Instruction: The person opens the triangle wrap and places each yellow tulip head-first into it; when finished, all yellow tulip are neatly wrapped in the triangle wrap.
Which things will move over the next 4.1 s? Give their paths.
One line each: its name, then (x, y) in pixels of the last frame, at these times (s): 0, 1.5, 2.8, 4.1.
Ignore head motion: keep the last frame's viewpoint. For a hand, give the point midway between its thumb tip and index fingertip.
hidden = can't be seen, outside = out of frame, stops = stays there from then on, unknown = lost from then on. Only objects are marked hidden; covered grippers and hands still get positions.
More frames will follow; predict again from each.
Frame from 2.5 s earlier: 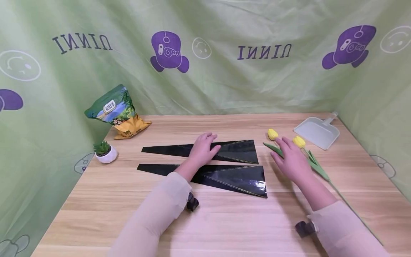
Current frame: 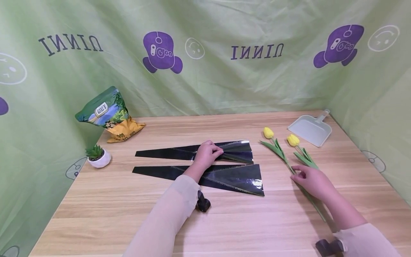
yellow tulip with green stem: (284, 159) (287, 136) (310, 120) (268, 132)
right hand: (293, 174) (285, 149) (293, 126) (255, 137)

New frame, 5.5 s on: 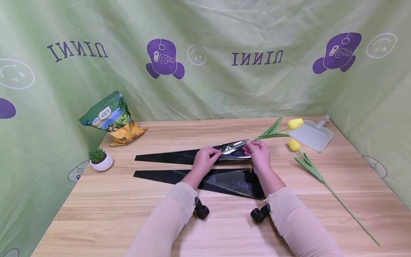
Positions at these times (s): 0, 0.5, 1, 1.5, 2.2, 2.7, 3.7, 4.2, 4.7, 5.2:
right hand: (249, 143) (254, 139) (258, 138) (256, 139) (250, 142) (257, 139) (283, 129) (287, 127) (289, 127) (286, 129)

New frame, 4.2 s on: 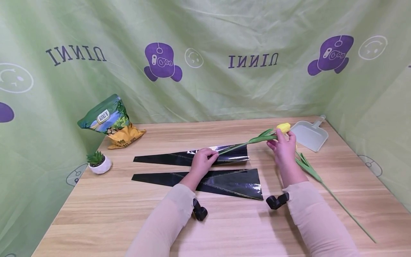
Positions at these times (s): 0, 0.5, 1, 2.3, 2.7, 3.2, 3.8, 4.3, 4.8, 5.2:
yellow tulip with green stem: (252, 141) (253, 141) (252, 141) (232, 151) (230, 152) (227, 153) (221, 153) stops
right hand: (283, 128) (285, 127) (283, 130) (265, 143) (265, 141) (260, 145) (250, 149) (244, 150) (239, 151) (236, 152)

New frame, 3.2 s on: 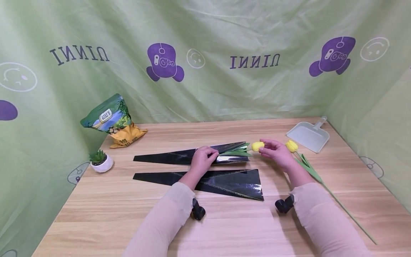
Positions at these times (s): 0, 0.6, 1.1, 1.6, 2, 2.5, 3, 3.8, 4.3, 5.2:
yellow tulip with green stem: (228, 153) (221, 153) (221, 153) (221, 152) (221, 152) (221, 153) (221, 153) (204, 156) stops
right hand: (261, 145) (251, 150) (245, 151) (240, 151) (237, 152) (235, 152) (239, 151) (255, 149) (267, 149) (300, 157)

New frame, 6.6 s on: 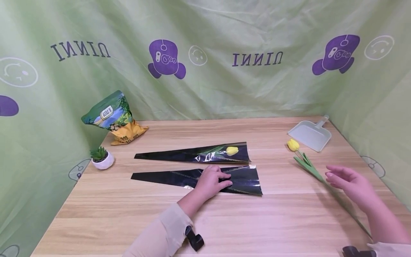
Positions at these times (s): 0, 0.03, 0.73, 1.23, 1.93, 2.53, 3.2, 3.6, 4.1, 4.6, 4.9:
yellow tulip with green stem: (321, 178) (321, 178) (321, 178) (321, 179) (316, 177) (313, 175) (317, 156) (318, 153) (317, 150) (293, 158) (283, 161)
right hand: (329, 173) (329, 173) (330, 179) (326, 175) (320, 177) (316, 174) (318, 160) (319, 155) (317, 150) (292, 158) (282, 161)

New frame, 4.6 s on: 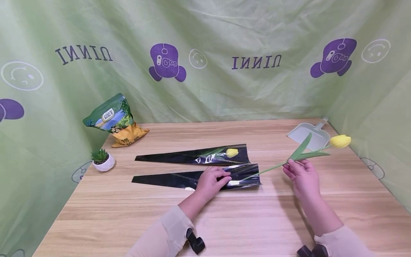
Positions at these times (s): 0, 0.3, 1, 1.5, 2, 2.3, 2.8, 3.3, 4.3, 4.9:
yellow tulip with green stem: (292, 159) (282, 162) (267, 166) (262, 167) (260, 167) (259, 166) (257, 167) (249, 169) stops
right hand: (292, 159) (281, 163) (265, 168) (261, 169) (270, 166) (273, 165) (270, 166) (262, 167) (284, 159) (291, 156)

